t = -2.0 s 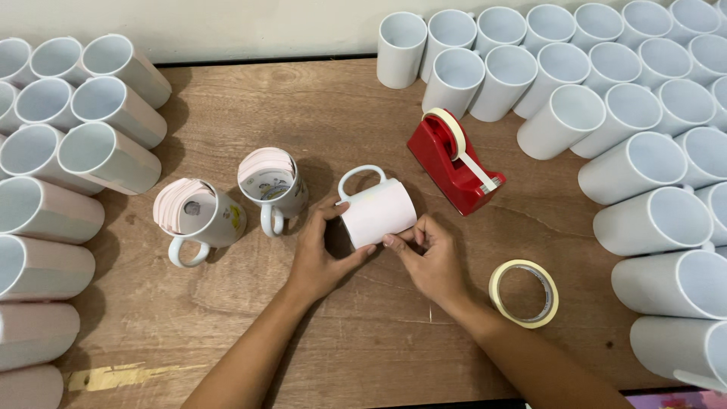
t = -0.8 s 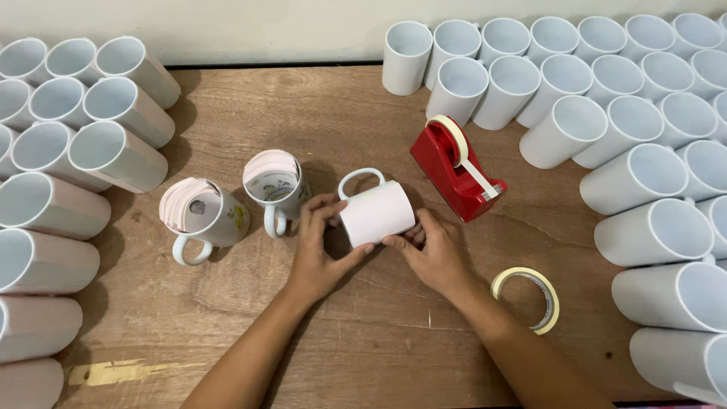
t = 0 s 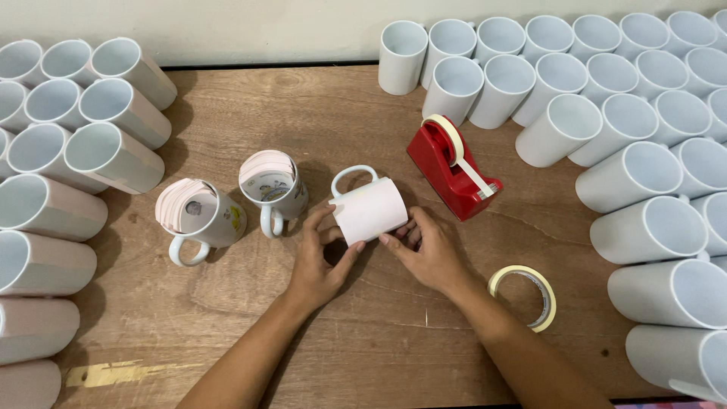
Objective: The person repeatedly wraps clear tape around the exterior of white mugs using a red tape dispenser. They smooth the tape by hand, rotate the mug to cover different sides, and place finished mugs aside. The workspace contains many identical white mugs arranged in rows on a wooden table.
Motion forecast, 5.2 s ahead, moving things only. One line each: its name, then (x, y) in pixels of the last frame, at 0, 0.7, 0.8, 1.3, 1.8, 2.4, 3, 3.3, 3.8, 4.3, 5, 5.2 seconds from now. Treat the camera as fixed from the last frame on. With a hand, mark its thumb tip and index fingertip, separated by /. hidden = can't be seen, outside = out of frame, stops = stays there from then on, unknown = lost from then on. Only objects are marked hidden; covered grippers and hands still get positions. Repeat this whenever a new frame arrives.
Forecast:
white ceramic mug: (369, 209) (368, 210) (368, 210) (366, 210) (366, 211) (375, 225) (361, 231) (348, 239) (363, 227) (362, 228) (356, 228) (356, 230)
pale pink transfer paper sheet: hidden hidden hidden hidden hidden hidden hidden hidden hidden (251, 171) (372, 227) (374, 234)
left hand: (364, 244)/(335, 203) (363, 243)/(337, 203) (363, 244)/(337, 204) (361, 242)/(335, 202) (359, 243)/(333, 204) (362, 270)/(341, 235) (352, 248)/(321, 198) (350, 249)/(320, 202) (350, 249)/(319, 201) (347, 246)/(321, 201) (351, 249)/(327, 204) (351, 246)/(328, 204)
right hand: (385, 237)/(399, 221) (384, 237)/(397, 221) (384, 237)/(399, 220) (384, 240)/(398, 220) (389, 239)/(401, 222) (396, 237)/(416, 235) (388, 227)/(398, 207) (290, 195)/(293, 179) (278, 178)/(282, 166) (270, 162)/(277, 158) (355, 278)/(363, 250) (385, 250)/(366, 240)

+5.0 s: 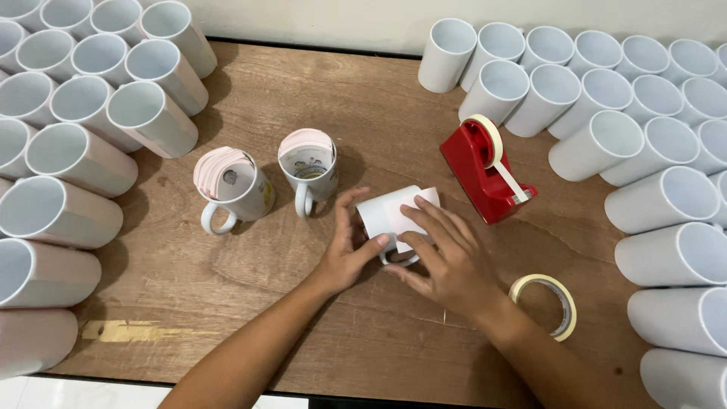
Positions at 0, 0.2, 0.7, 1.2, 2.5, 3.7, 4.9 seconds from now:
pale pink transfer paper sheet: (411, 216) (411, 223) (402, 217) (397, 213) stops
left hand: (382, 236)/(362, 189) (383, 233)/(364, 189) (393, 241)/(378, 199) (387, 228)/(376, 199) (395, 240)/(366, 201) stops
right hand: (388, 264)/(400, 237) (421, 240)/(402, 228) (409, 240)/(396, 237) (408, 236)/(408, 196) (416, 225)/(410, 191) (422, 223)/(417, 189) (440, 208)/(426, 182)

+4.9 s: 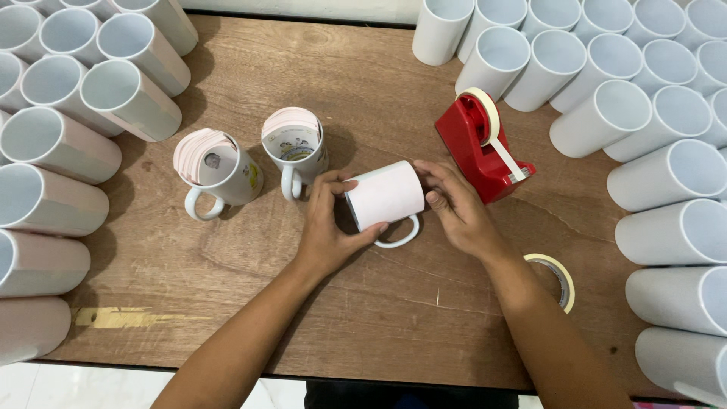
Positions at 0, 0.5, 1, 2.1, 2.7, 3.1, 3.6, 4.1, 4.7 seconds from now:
small piece of tape: hidden hidden hidden (465, 191) (384, 176) (381, 176) hidden hidden hidden
right hand: (430, 190)/(416, 163) (529, 157)/(529, 154) (524, 158)/(524, 160) (457, 196)/(460, 169) (383, 180)/(385, 170) (381, 173)/(388, 143) (386, 235)/(397, 168) (502, 165)/(505, 171) (534, 185)/(548, 151)

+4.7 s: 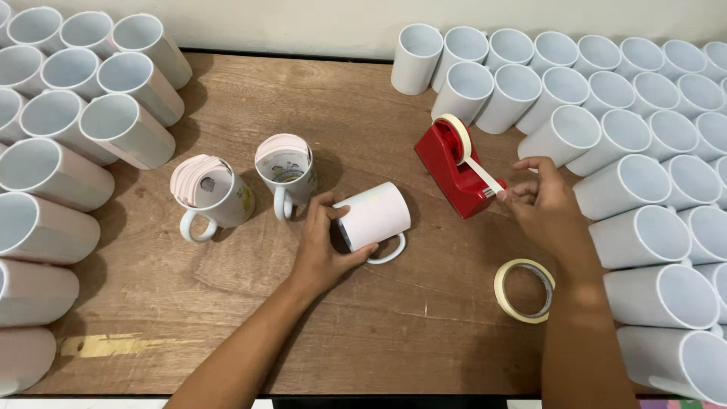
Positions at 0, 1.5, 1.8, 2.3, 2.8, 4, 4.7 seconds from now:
white ceramic mug: (373, 217) (368, 209) (368, 209) (370, 208) (371, 211) (381, 223) (390, 223)
pale pink transfer paper sheet: (375, 218) (371, 209) (370, 209) (372, 208) (374, 211) (397, 236) (393, 243)
small piece of tape: (502, 195) (380, 232) (380, 231) hidden hidden hidden hidden
left hand: (374, 247)/(342, 213) (370, 238)/(338, 205) (370, 236)/(337, 204) (371, 235)/(339, 204) (371, 239)/(342, 203) (376, 253)/(337, 195) (375, 244)/(346, 199)
right hand: (506, 198)/(516, 167) (382, 231)/(410, 227) (384, 226)/(412, 229) (382, 230)/(410, 197) (382, 239)/(411, 203) (383, 266)/(406, 191) (404, 238)/(409, 199)

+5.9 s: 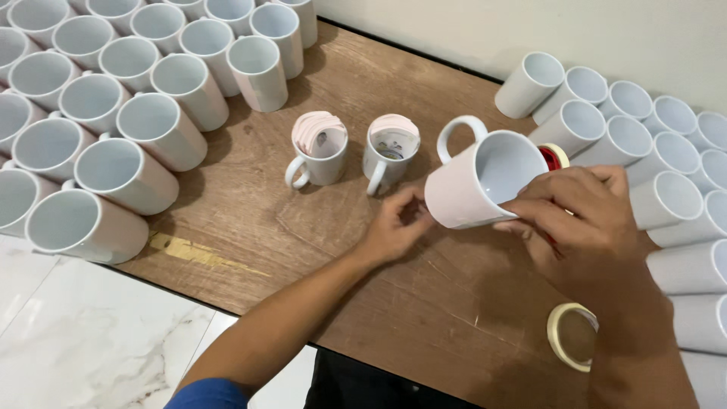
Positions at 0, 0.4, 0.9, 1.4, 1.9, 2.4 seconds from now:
white ceramic mug: (483, 180) (252, 114) (229, 112) (218, 109) stops
pale pink transfer paper sheet: (454, 195) (223, 143) (222, 129) (212, 127) stops
left hand: (437, 215)/(435, 204) (233, 163)/(212, 153) (237, 156)/(214, 129) stops
right hand: (507, 206)/(509, 213) (289, 152)/(278, 144) (244, 130)/(239, 121) (232, 126)/(229, 120) (235, 127)/(223, 120) (234, 85)/(232, 68)

